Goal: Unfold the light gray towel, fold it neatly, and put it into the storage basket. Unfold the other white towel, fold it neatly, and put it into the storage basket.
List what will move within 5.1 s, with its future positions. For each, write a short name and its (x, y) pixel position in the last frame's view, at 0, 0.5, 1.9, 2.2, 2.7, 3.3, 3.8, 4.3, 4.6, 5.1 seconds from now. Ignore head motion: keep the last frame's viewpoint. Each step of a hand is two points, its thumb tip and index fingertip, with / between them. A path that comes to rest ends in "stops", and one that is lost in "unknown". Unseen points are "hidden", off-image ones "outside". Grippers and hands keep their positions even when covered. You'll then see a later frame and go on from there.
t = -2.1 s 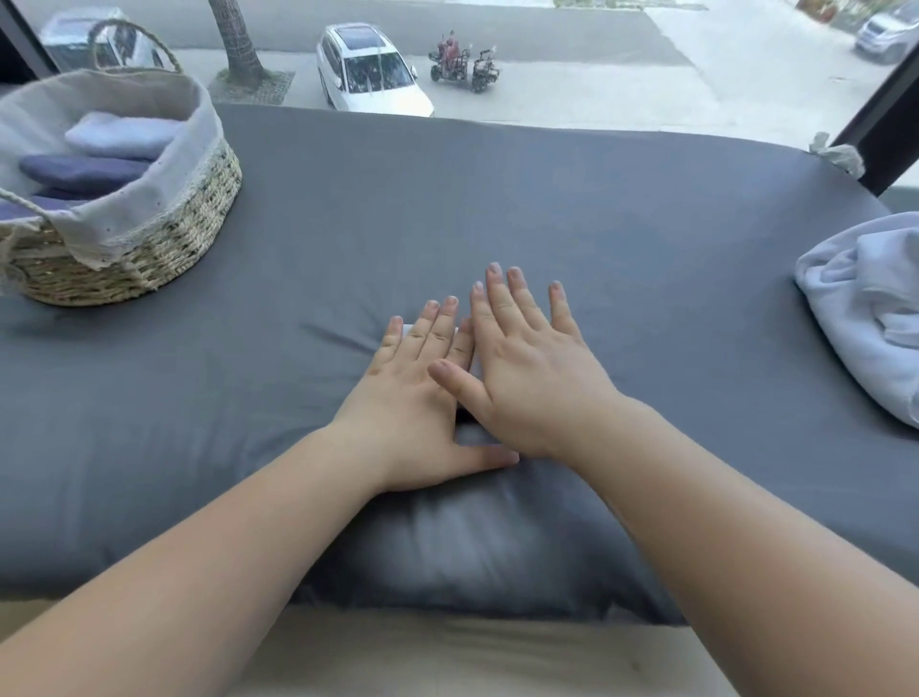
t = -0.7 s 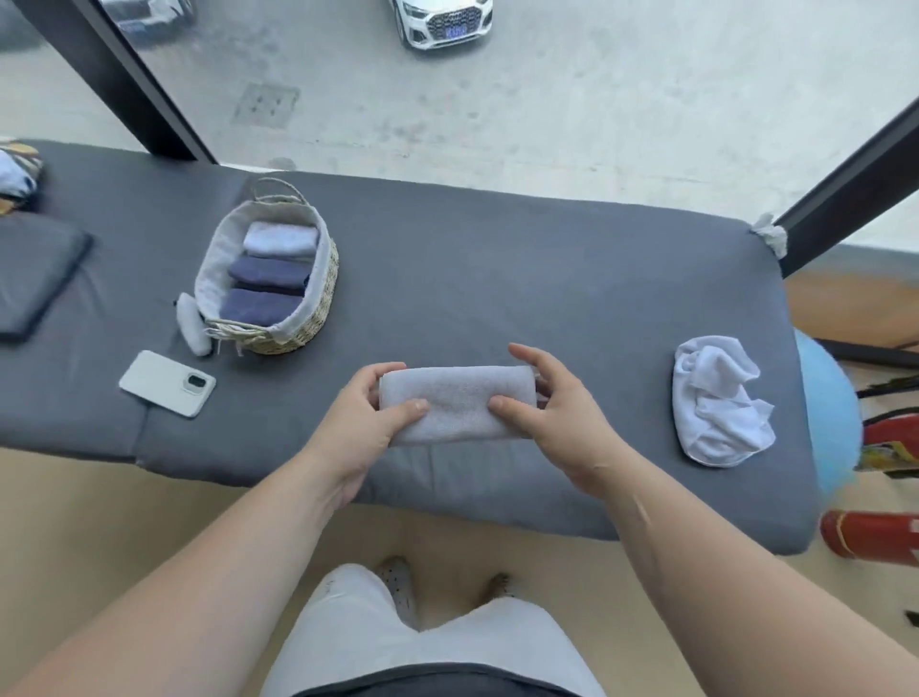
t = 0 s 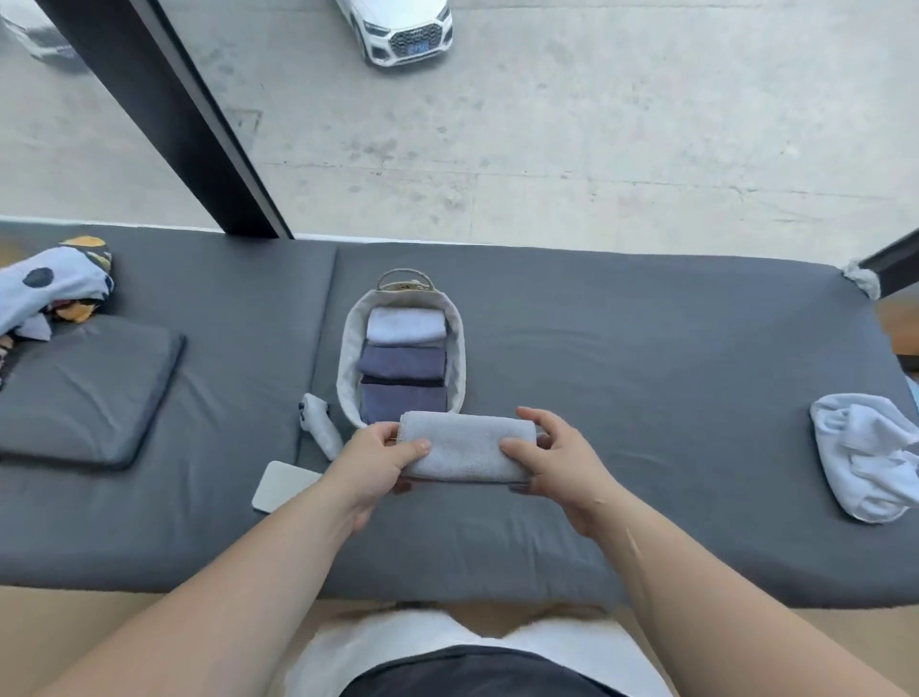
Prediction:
light gray towel: (467, 447) (391, 387) (390, 393) (392, 383) (395, 393) (402, 398) stops
left hand: (428, 445)/(426, 439) (364, 391)/(357, 361) (383, 407)/(365, 423) (394, 413)/(395, 393) (401, 424)/(396, 404) (397, 423)/(389, 412) (419, 406)/(406, 362) (708, 483)/(677, 420) (822, 494)/(780, 437) outside/(894, 432)
right hand: (503, 443)/(513, 414) (432, 386)/(426, 383) (435, 423)/(429, 412) (419, 420)/(404, 393) (429, 435)/(406, 409) (432, 431)/(418, 419) (485, 417)/(490, 367) (785, 501)/(791, 438) outside/(918, 471) outside

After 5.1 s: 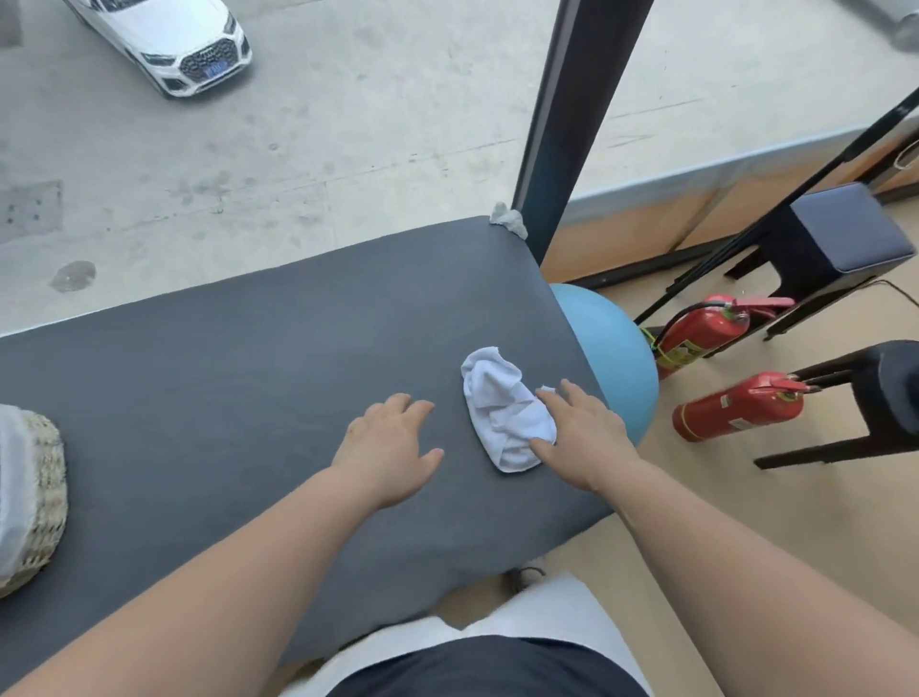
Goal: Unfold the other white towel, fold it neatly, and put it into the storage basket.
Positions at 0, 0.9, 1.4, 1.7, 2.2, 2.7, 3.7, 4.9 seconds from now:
white towel: (505, 410) (516, 413) (540, 404) (550, 415) (384, 470) (198, 631) (199, 612) outside
left hand: (441, 445)/(428, 401) (495, 396)/(491, 390) (511, 388)/(516, 384) (518, 351)/(524, 355) (331, 417)/(322, 426) (46, 562)/(36, 583) (118, 552)/(108, 550) (13, 678)/outside
right hand: (533, 437)/(539, 389) (551, 430)/(535, 414) (559, 421)/(549, 380) (540, 430)/(523, 394) (424, 491)/(428, 466) (318, 513)/(316, 528) (273, 518)/(290, 534) (495, 571)/(485, 575)

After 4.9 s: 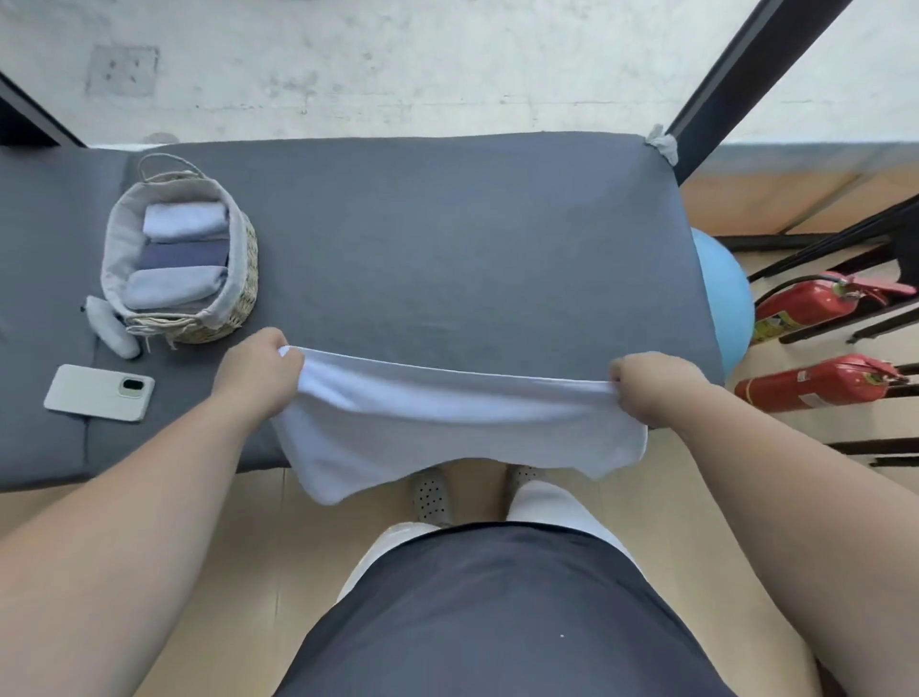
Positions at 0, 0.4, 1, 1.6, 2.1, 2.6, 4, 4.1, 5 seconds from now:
white towel: (459, 420) (482, 370) (470, 317) (457, 288) (457, 288) (457, 288) (436, 282) (436, 283) (469, 287)
left hand: (287, 350)/(282, 367) (340, 327)/(337, 343) (354, 267)/(353, 275) (465, 279)/(439, 249) (445, 279)/(425, 253) (362, 340)/(333, 320) (335, 361)/(319, 367) (334, 360)/(323, 366) (444, 344)/(442, 341)
right hand: (638, 390)/(626, 394) (614, 324)/(612, 334) (559, 253)/(555, 260) (529, 256)/(549, 231) (495, 259)/(512, 231) (425, 301)/(432, 268) (306, 285)/(312, 255) (306, 282)/(319, 254) (430, 236)/(422, 232)

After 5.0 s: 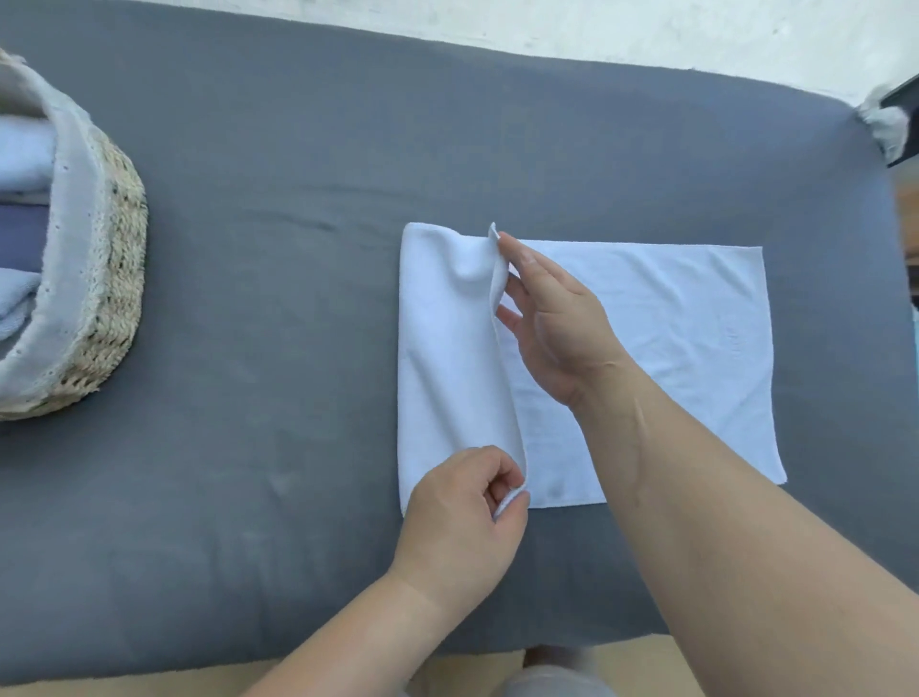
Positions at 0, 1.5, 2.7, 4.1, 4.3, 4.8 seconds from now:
white towel: (574, 371) (721, 367) (721, 332) (721, 332) (721, 332) (701, 324)
left hand: (517, 490)/(519, 497) (781, 452)/(781, 458) (646, 323)/(588, 263) (649, 314)/(593, 241) (650, 315)/(592, 242) (587, 217)/(593, 207)
right hand: (509, 256)/(489, 241) (798, 275)/(777, 255) (668, 328)/(689, 270) (669, 307)/(698, 246) (687, 285)/(722, 229) (754, 243)/(731, 230)

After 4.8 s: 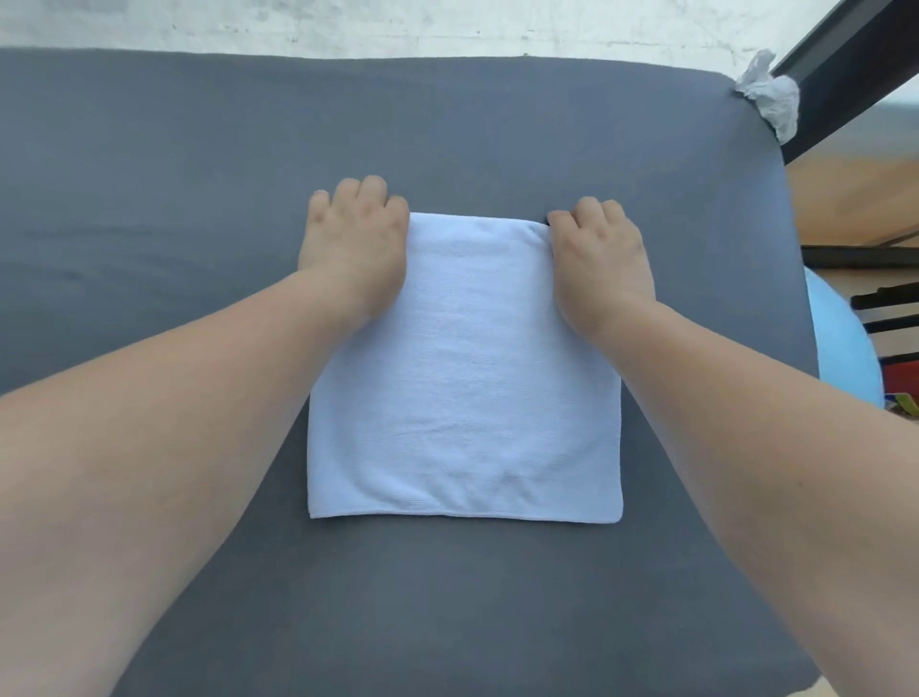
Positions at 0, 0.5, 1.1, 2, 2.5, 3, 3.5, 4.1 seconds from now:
white towel: (467, 368) (472, 373) (461, 385) (462, 416) (464, 412) stops
left hand: (368, 240)/(387, 225) (361, 252)/(384, 227) (321, 302)/(335, 302) (300, 484)/(330, 487) (305, 481)/(325, 491) (429, 429)/(403, 360) (438, 424)/(377, 326) (335, 416)/(323, 362)
right hand: (586, 254)/(566, 239) (588, 265)/(564, 254) (602, 324)/(588, 316) (609, 493)/(571, 487) (600, 488)/(570, 485) (447, 421)/(475, 356) (535, 395)/(591, 332) (421, 410)/(477, 334)

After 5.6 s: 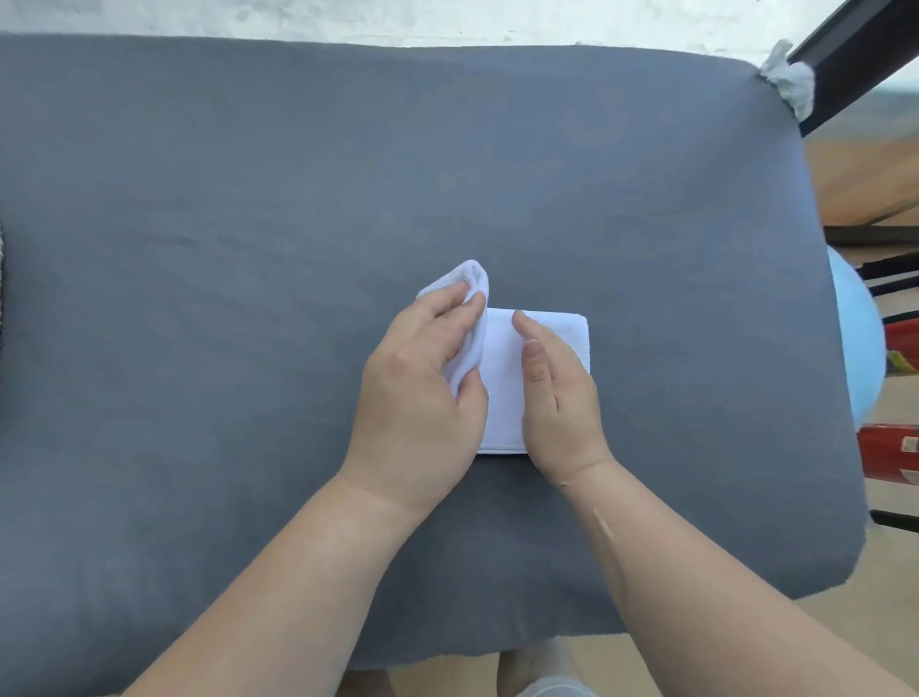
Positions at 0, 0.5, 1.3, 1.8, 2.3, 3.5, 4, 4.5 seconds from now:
white towel: (495, 366) (532, 367) (541, 364) (541, 364) (531, 377) (516, 368) (527, 357) (499, 380)
left hand: (457, 370)/(471, 293) (573, 375)/(592, 362) (584, 410)/(520, 314) (599, 438)/(520, 314) (509, 405)/(465, 395) (469, 400)/(495, 340) (491, 385)/(503, 344) (507, 452)/(516, 390)
right hand: (531, 342)/(512, 318) (597, 353)/(609, 324) (536, 370)/(556, 306) (535, 372)/(558, 309) (565, 451)/(517, 358) (542, 441)/(528, 407) (513, 462)/(497, 366) (532, 378)/(522, 325)

